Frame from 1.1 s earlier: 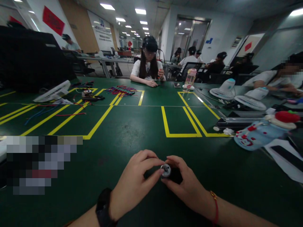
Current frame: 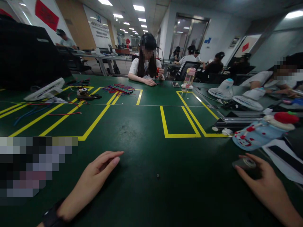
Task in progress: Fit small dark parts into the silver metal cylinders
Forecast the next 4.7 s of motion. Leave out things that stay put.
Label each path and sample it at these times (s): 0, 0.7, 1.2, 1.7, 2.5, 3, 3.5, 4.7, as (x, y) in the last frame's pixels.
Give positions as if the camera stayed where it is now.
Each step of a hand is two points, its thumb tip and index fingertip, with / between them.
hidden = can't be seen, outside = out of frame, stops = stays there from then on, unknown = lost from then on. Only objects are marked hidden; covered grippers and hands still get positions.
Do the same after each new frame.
silver metal cylinder: (244, 165) (245, 165) (245, 165) (236, 163) (166, 171) (171, 170) (241, 159) (239, 161)
left hand: (119, 161)/(123, 153) (120, 162)/(125, 157) (120, 164)/(126, 158) (121, 164)/(126, 159) (165, 168)/(169, 168) (157, 176)/(162, 168) (120, 165)/(124, 154) (122, 169)/(127, 160)
right hand: (240, 169)/(249, 155) (211, 160)/(208, 155) unknown

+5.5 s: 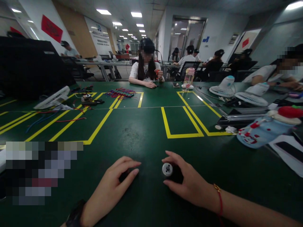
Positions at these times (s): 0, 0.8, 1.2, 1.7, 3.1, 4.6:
silver metal cylinder: (167, 171) (178, 169) (201, 159) (242, 157) (239, 155) (239, 155)
small dark ring-shaped part: (168, 169) (163, 174) (163, 175) (163, 176) hidden hidden
left hand: (138, 170)/(144, 163) (162, 176)/(167, 171) (162, 177)/(167, 171) (133, 161)/(137, 159) (135, 163)/(139, 162) (139, 169)/(140, 169)
right hand: (169, 182)/(165, 153) (181, 177)/(178, 160) (204, 165)/(203, 150) (230, 160)/(237, 145) (250, 156)/(250, 153) (248, 156)/(248, 151)

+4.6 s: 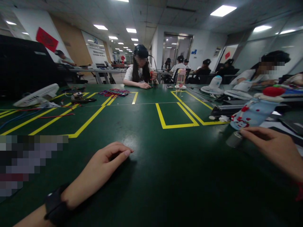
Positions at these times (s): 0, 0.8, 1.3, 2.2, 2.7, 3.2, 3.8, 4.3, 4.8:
silver metal cylinder: (234, 139) (164, 157) (169, 155) (238, 139) stops
left hand: (131, 153)/(133, 155) (157, 149)/(162, 148) (159, 160)/(163, 159) (156, 160)/(160, 153) (140, 141)/(145, 141) (138, 141)/(143, 144) stops
right hand: (242, 135)/(242, 133) (167, 168)/(159, 148) (170, 166)/(167, 149) (231, 141)/(239, 126) (176, 156)/(174, 155) (247, 134)/(249, 134) (243, 134)/(244, 133) (244, 134)/(244, 132) (241, 137)/(242, 127)

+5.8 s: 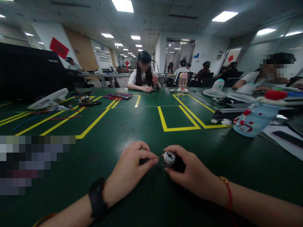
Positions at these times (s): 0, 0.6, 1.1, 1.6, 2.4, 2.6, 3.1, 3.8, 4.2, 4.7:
silver metal cylinder: (169, 160) (238, 141) (238, 142) (238, 142) (223, 139) (164, 160) (166, 158) (234, 138) (235, 142) (235, 142)
left hand: (157, 159)/(160, 159) (134, 146)/(138, 143) (138, 148)/(139, 153) (139, 149)/(141, 156) (138, 149)/(141, 155) (142, 153)/(144, 157) (157, 155)/(161, 155) (130, 146)/(134, 145) (134, 150)/(136, 152) (135, 150)/(137, 152)
right hand: (169, 171)/(164, 152) (232, 143)/(234, 132) (164, 164)/(161, 160) (247, 136)/(247, 135) (225, 142)/(224, 131) (171, 164)/(162, 145) (168, 168)/(164, 152) (227, 140)/(231, 130) (168, 169)/(162, 154) (241, 136)/(240, 134)

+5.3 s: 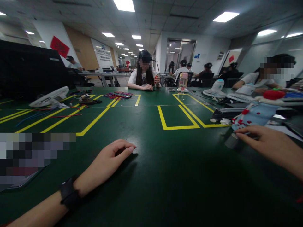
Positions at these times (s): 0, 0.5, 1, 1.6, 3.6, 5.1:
silver metal cylinder: (232, 141) (229, 139) (163, 156) (166, 155) hidden (210, 139)
small dark ring-shaped part: hidden hidden (163, 150) (157, 160) hidden (156, 162)
left hand: (134, 147)/(137, 150) (135, 148)/(137, 151) (147, 149)/(150, 147) (155, 161)/(159, 160) (132, 143)/(134, 146) (132, 148)/(137, 141)
right hand: (239, 134)/(238, 133) (230, 137)/(229, 129) (162, 166)/(159, 141) (167, 165)/(165, 147) unknown

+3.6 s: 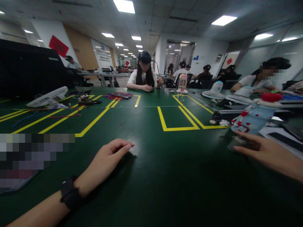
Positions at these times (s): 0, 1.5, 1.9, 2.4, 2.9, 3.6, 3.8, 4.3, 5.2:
silver metal cylinder: hidden (210, 141) (238, 143) (238, 143) (238, 143) (187, 154) (166, 159) (167, 157) (236, 142)
small dark ring-shaped part: hidden (156, 164) (156, 164) hidden hidden hidden hidden (162, 145) (154, 165)
left hand: (132, 144)/(134, 148) (132, 150)/(137, 142) (131, 150)/(135, 142) (133, 158)/(134, 137) (135, 181)/(137, 144) (136, 181)/(138, 147) (137, 178)/(139, 148) (162, 146)/(164, 148) (127, 158)/(132, 144)

